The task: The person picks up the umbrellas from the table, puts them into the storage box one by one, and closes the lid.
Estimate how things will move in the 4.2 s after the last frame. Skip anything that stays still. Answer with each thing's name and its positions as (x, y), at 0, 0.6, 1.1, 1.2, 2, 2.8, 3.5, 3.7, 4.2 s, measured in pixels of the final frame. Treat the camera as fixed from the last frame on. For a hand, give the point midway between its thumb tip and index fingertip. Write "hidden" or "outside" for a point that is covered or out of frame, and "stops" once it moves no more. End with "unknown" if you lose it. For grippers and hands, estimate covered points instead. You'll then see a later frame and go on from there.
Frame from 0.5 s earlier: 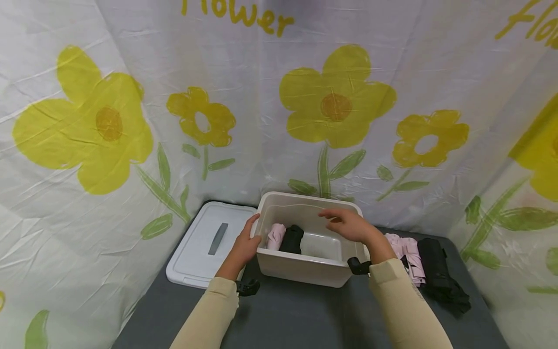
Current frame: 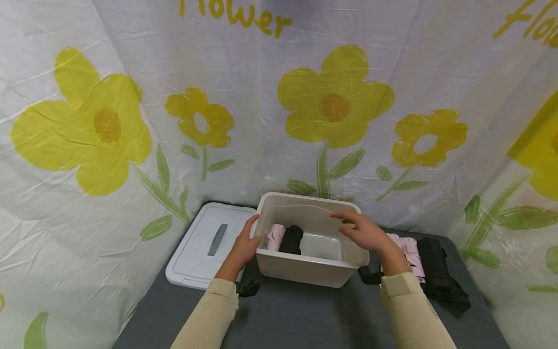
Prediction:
right hand: (330, 221) (348, 221) (365, 226) (369, 227) (392, 238) (412, 251) (420, 256) (422, 258) (419, 260)

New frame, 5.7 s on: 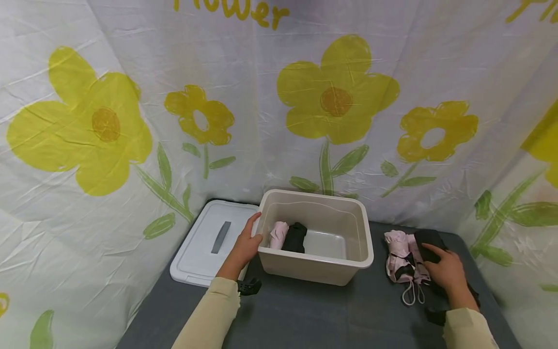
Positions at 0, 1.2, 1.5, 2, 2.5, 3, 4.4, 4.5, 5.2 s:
black folded umbrella: (431, 252) (411, 241) (403, 237) (392, 230) (375, 225) (360, 220) (328, 218) (327, 219) (324, 224)
right hand: (420, 252) (400, 239) (394, 236) (383, 229) (368, 223) (353, 219) (322, 218) (321, 219) (317, 224)

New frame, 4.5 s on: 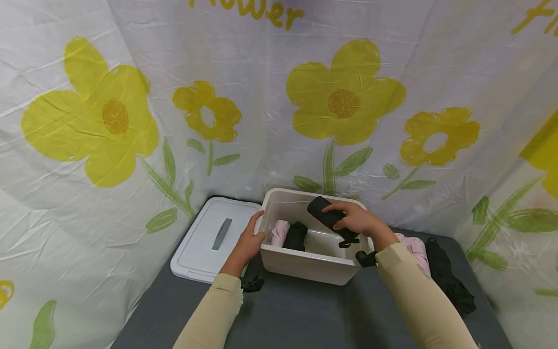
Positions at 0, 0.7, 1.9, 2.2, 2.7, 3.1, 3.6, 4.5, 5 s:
black folded umbrella: (331, 218) (328, 224) (327, 233) (326, 236) (322, 237) (314, 241) stops
right hand: (324, 219) (319, 224) (318, 231) (316, 233) (312, 234) (308, 232) (307, 224) (305, 219) (312, 218)

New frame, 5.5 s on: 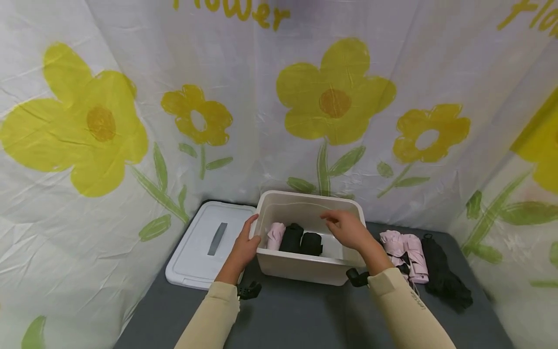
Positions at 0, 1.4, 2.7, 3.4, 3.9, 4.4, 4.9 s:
right hand: (318, 219) (355, 223) (375, 237) (377, 242) (379, 245) (381, 248) (379, 251)

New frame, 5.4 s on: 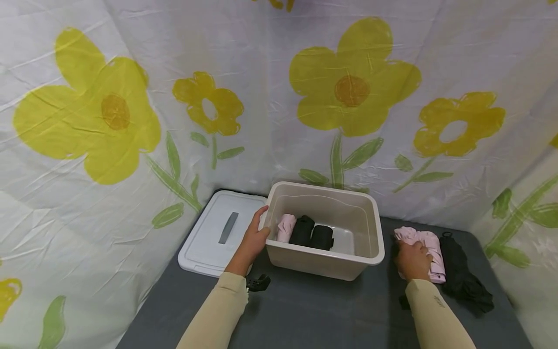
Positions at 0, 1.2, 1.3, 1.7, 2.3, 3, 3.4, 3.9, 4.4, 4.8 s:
pink folded umbrella with black trim: (407, 251) (405, 254) (405, 255) (408, 253) (411, 250) (409, 243) (405, 238) (397, 232) (387, 214) (379, 203)
right hand: (394, 249) (389, 245) (390, 245) (394, 243) (397, 237) (396, 227) (391, 222) (382, 215) (375, 199) (365, 189)

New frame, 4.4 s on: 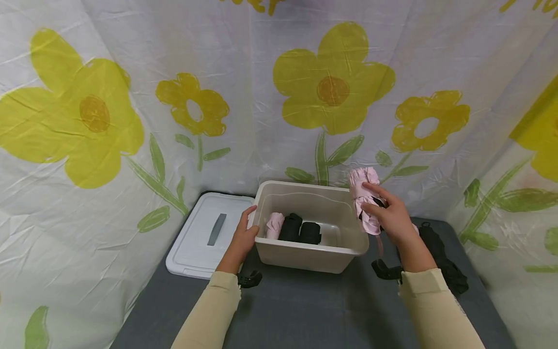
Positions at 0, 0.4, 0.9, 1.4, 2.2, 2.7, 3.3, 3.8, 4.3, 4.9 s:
pink folded umbrella with black trim: (367, 201) (359, 190) (342, 182) (330, 191) (325, 203) (327, 211) (331, 220) (331, 224) (332, 225) (330, 233)
right hand: (358, 193) (349, 184) (332, 177) (320, 186) (315, 199) (315, 207) (318, 216) (320, 220) (322, 222) (322, 213)

